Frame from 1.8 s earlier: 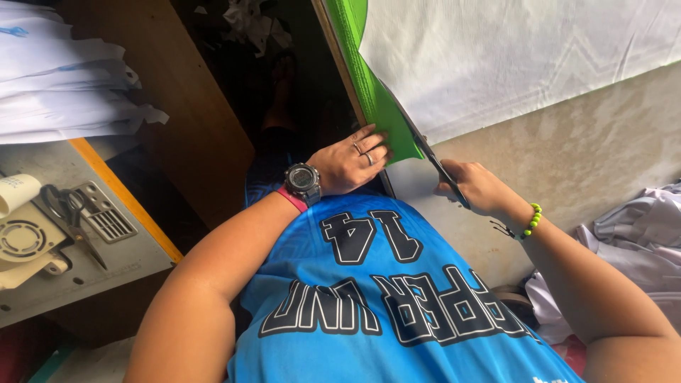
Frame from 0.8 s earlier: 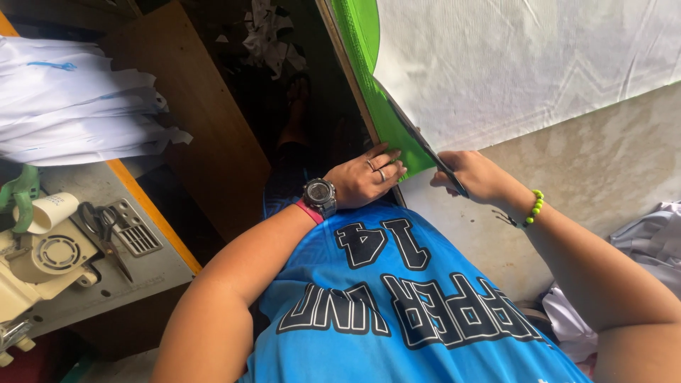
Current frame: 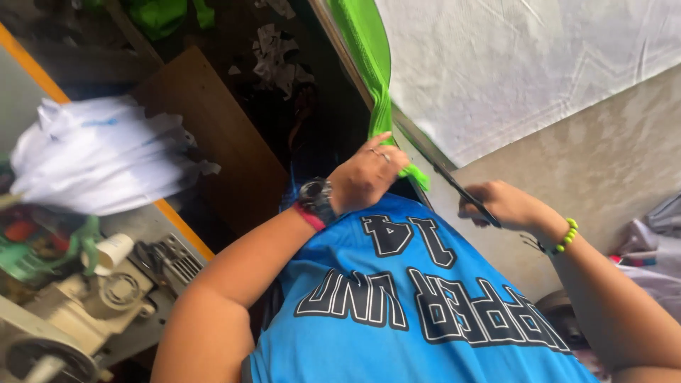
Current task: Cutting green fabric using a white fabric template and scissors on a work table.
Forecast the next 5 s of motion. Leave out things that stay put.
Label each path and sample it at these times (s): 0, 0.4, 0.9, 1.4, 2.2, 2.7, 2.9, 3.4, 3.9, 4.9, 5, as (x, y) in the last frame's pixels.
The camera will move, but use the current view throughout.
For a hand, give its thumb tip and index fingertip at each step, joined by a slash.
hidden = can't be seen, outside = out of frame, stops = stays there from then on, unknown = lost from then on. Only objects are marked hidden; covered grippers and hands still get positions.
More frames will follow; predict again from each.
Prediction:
black tailor scissors: (447, 178) (410, 183) (379, 162) (381, 158) (394, 139) (401, 118) (403, 114) (397, 93) (388, 68) (365, 10) (361, 9)
wide green fabric strip: (376, 85) (344, 15) outside outside (326, 1) outside outside outside outside outside outside
left hand: (405, 170)/(413, 160) (369, 95)/(370, 88) (358, 93)/(371, 82) (358, 94)/(371, 80) (353, 95)/(364, 83) (350, 88)/(358, 84) (347, 83)/(359, 80) (343, 79)/(359, 79) (344, 72)/(357, 74) (345, 75)/(355, 73) (346, 81)/(356, 75)
right hand: (459, 210)/(465, 216) (415, 231)/(422, 239) (361, 198)/(363, 201) (364, 194)/(367, 203) (390, 179)/(397, 191) (399, 159)/(411, 173) (404, 155)/(414, 170) (397, 135)/(408, 150) (385, 106)/(398, 120) (365, 59)/(380, 77) (363, 56)/(378, 72)

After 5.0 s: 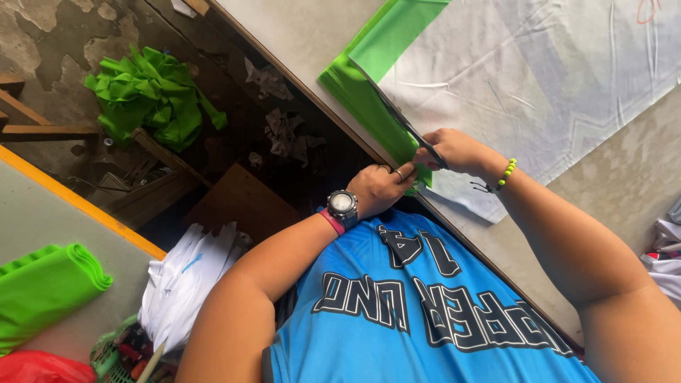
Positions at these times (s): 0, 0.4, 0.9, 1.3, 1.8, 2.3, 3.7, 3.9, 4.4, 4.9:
black tailor scissors: (404, 122) (397, 114) (402, 112) (473, 138) (535, 162) (596, 123) (547, 242) (563, 242) (579, 235) (583, 237)
white fabric template: (543, 80) (543, 80) (543, 80) (543, 80) (543, 80) (605, 52) outside (487, 10) (496, 25) (492, 26)
folded green fabric: (370, 26) (370, 26) (370, 26) (370, 26) (370, 26) outside (583, 31) (567, 35) (535, 53) (535, 53)
wide green fabric strip: (372, 115) (371, 116) (366, 113) (320, 140) (117, 84) hidden hidden hidden hidden hidden
left hand: (404, 180)/(411, 174) (401, 178)/(411, 173) (385, 144)/(365, 116) (306, 139)/(305, 120) (163, 111)/(135, 101) (484, 76)/(488, 18) (479, 51)/outside (510, 145)/(542, 101) (535, 181)/(562, 147) (545, 158)/(540, 155)
right hand: (413, 157)/(426, 165) (405, 151)/(419, 160) (417, 151)/(431, 162) (466, 181)/(480, 202) (513, 201)/(516, 219) (562, 162)/(567, 161) (512, 249)/(500, 258) (526, 250)/(515, 263) (536, 250)/(535, 260) (537, 248)/(539, 266)

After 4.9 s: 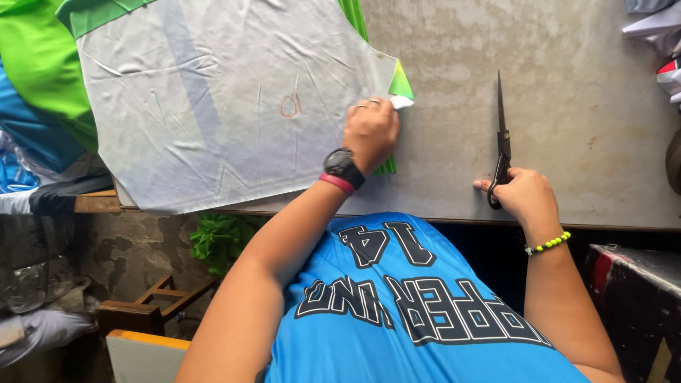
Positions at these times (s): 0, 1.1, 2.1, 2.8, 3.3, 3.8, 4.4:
black tailor scissors: (502, 144) (501, 141) (494, 140) (494, 140) (500, 139) (492, 143) (427, 86)
white fabric template: (234, 96) (229, 113) (234, 91) (247, 114) (223, 98) stops
left hand: (392, 113)/(386, 114) (395, 121)/(391, 120) (389, 137)/(393, 133) (342, 112)/(341, 107) (387, 125)/(374, 80) (330, 67)/(297, 29) (343, 63)/(325, 18)
right hand: (476, 184)/(499, 197) (482, 190)/(504, 182) (407, 89)/(416, 86) (393, 154)/(412, 168) (488, 182)/(510, 176) (481, 182)/(491, 187) (449, 128)/(463, 127)

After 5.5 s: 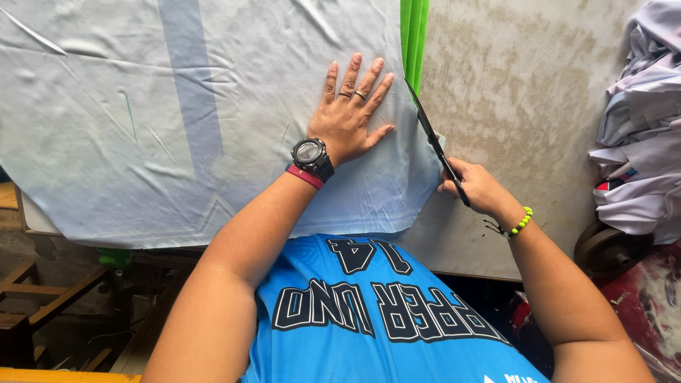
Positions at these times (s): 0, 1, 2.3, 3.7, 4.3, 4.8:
black tailor scissors: (435, 143) (429, 141) (410, 134) (401, 106) (399, 78) (398, 63)
right hand: (442, 190)/(452, 188) (435, 188)/(446, 192) (407, 175)/(416, 181) (390, 148)/(397, 157) (386, 124)/(392, 134) (382, 106)/(388, 120)

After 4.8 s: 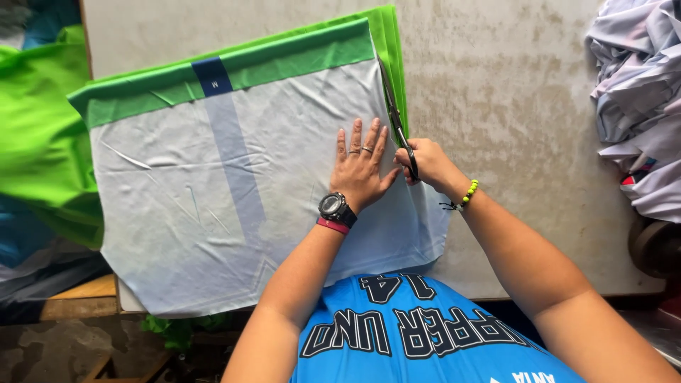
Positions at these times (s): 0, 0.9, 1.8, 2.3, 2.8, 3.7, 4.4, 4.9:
black tailor scissors: (395, 117) (391, 87) (445, 84) (558, 204) (523, 205) (544, 245) (535, 232) (489, 327)
white fabric template: (261, 170) (261, 170) (261, 170) (261, 170) (261, 170) (251, 195) (238, 227) (238, 227)
narrow green fabric strip: (395, 64) (395, 64) (395, 64) (511, 140) (292, 348) hidden hidden hidden
left hand: (401, 169)/(387, 127) (399, 172)/(385, 128) (402, 165)/(387, 123) (477, 159)/(489, 162) (291, 366)/(295, 357) (348, 287)/(327, 262) (429, 256)/(426, 219) (408, 237)/(405, 209)
right hand: (392, 152)/(401, 163) (384, 127)/(392, 134) (413, 125)/(418, 133) (520, 231)/(524, 240) (505, 233)/(519, 222) (385, 242)/(386, 232) (515, 248)/(523, 241) (463, 345)/(468, 350)

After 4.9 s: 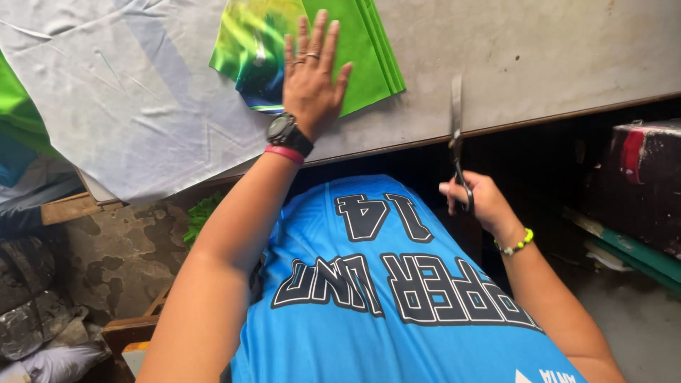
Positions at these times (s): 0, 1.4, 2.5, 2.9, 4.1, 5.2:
black tailor scissors: (456, 147) (393, 133) (380, 117) (370, 93) (358, 50) (354, 24)
left hand: (351, 65)/(336, 24) (312, 75)/(287, 40) (311, 76)/(286, 39) stops
right hand: (442, 187)/(449, 193) (405, 179)/(413, 180) (399, 161)/(405, 166) (392, 142)/(397, 145) (377, 100)/(387, 109) (370, 84)/(385, 88)

